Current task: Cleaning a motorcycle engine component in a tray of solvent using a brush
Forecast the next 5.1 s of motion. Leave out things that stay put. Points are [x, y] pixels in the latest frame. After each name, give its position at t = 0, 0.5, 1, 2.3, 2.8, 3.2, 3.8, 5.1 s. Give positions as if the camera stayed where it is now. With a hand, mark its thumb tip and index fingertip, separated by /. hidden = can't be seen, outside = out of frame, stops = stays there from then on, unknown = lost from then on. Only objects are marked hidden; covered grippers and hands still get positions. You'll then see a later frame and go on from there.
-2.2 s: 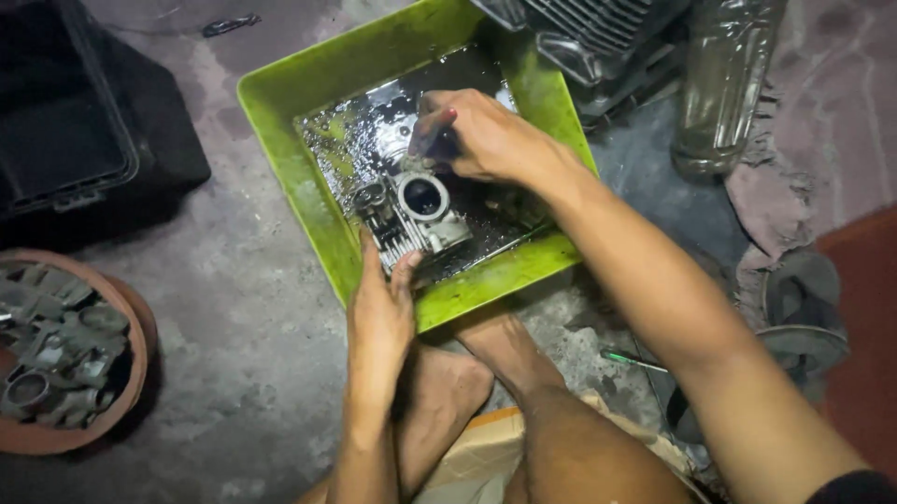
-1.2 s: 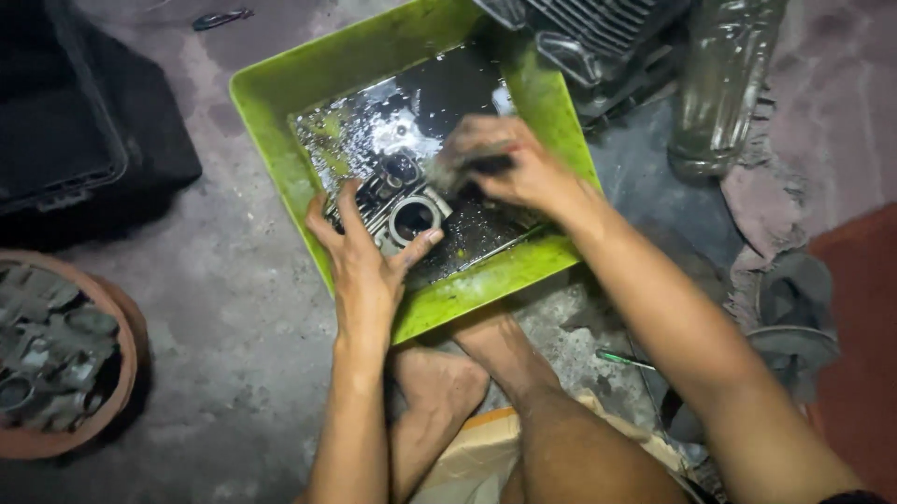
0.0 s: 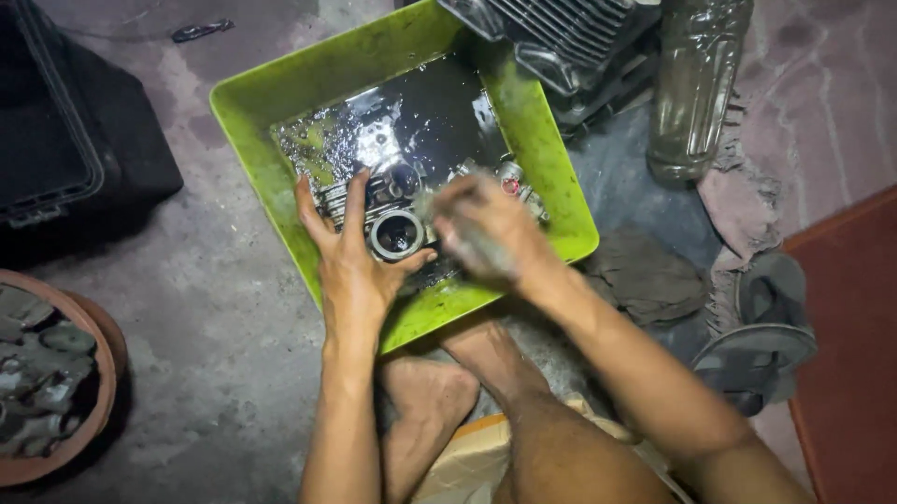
small finned metal cylinder head: [378, 218] [379, 219] [378, 226] [380, 218] [389, 221] [391, 221] [390, 216] [406, 212]
paintbrush with red-tipped handle: [465, 235] [478, 258] [465, 273] [459, 246] [479, 263] [488, 177] [478, 151] [456, 135]
left hand: [436, 253]/[362, 173] [426, 257]/[360, 177] [422, 263]/[354, 182] [431, 250]/[352, 181] [440, 263]/[340, 187] [440, 257]/[336, 199] [459, 252]/[336, 210] [431, 196]/[366, 192]
right hand: [441, 217]/[439, 213] [445, 254]/[437, 234] [431, 259]/[429, 237] [431, 229]/[426, 212] [458, 276]/[452, 249] [454, 181]/[462, 153] [442, 162]/[448, 158] [449, 140]/[445, 134]

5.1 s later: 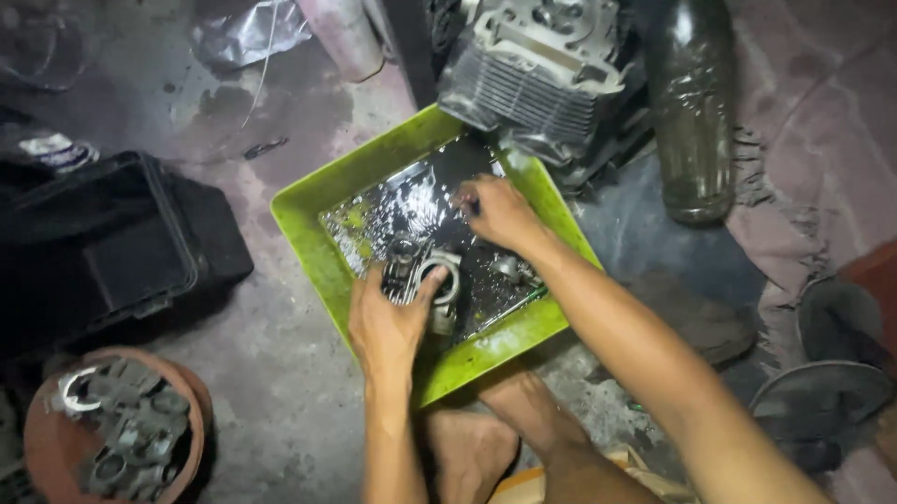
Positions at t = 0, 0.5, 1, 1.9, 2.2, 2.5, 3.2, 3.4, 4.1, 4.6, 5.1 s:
small finned metal cylinder head: [422, 284] [430, 266] [448, 260] [442, 271] [447, 295] [448, 304] [424, 262] [414, 265] [397, 282] [390, 260] [382, 246]
paintbrush with red-tipped handle: [469, 206] [476, 187] [479, 185] [474, 203] [475, 199] [474, 201] [474, 198] [477, 190] [466, 242] [455, 276] [427, 230]
left hand: [440, 270]/[389, 269] [416, 253]/[411, 273] [389, 263]/[388, 278] [466, 290]/[376, 221] [468, 329]/[413, 242] [437, 247]/[384, 265] [409, 278]/[372, 261] [410, 291]/[353, 268] [390, 309]/[359, 275] [382, 259]/[332, 242] [353, 224]/[326, 195]
right hand: [463, 211]/[460, 206] [468, 195]/[466, 192] [470, 194]/[464, 190] [472, 206]/[462, 203] [469, 204]/[461, 203] [463, 204]/[462, 201] [465, 202]/[462, 203] [464, 195]/[460, 179] [454, 242]/[441, 240] [448, 292]/[428, 279] [410, 238]/[404, 235]

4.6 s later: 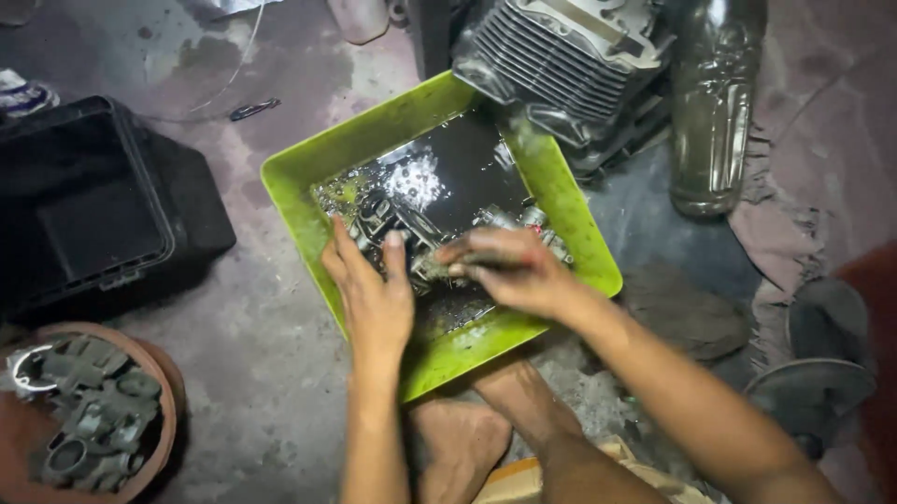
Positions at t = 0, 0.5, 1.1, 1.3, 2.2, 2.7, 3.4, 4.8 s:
small finned metal cylinder head: [399, 241] [392, 224] [405, 222] [404, 226] [399, 221] [403, 220] [400, 222] [416, 243]
paintbrush with red-tipped handle: [474, 260] [445, 209] [483, 203] [473, 232] [471, 228] [470, 223] [468, 226] [540, 193]
left hand: [391, 238]/[334, 217] [363, 198]/[332, 164] [404, 194]/[373, 178] [403, 187]/[368, 176] [399, 185]/[359, 181] [405, 187]/[365, 182] [398, 193]/[358, 190] [379, 191]/[381, 232]
right hand: [465, 277]/[444, 262] [426, 217]/[420, 213] [433, 208]/[441, 198] [430, 238]/[442, 231] [423, 230]/[443, 229] [424, 229]/[444, 215] [418, 230]/[439, 217] [508, 174]/[493, 167]

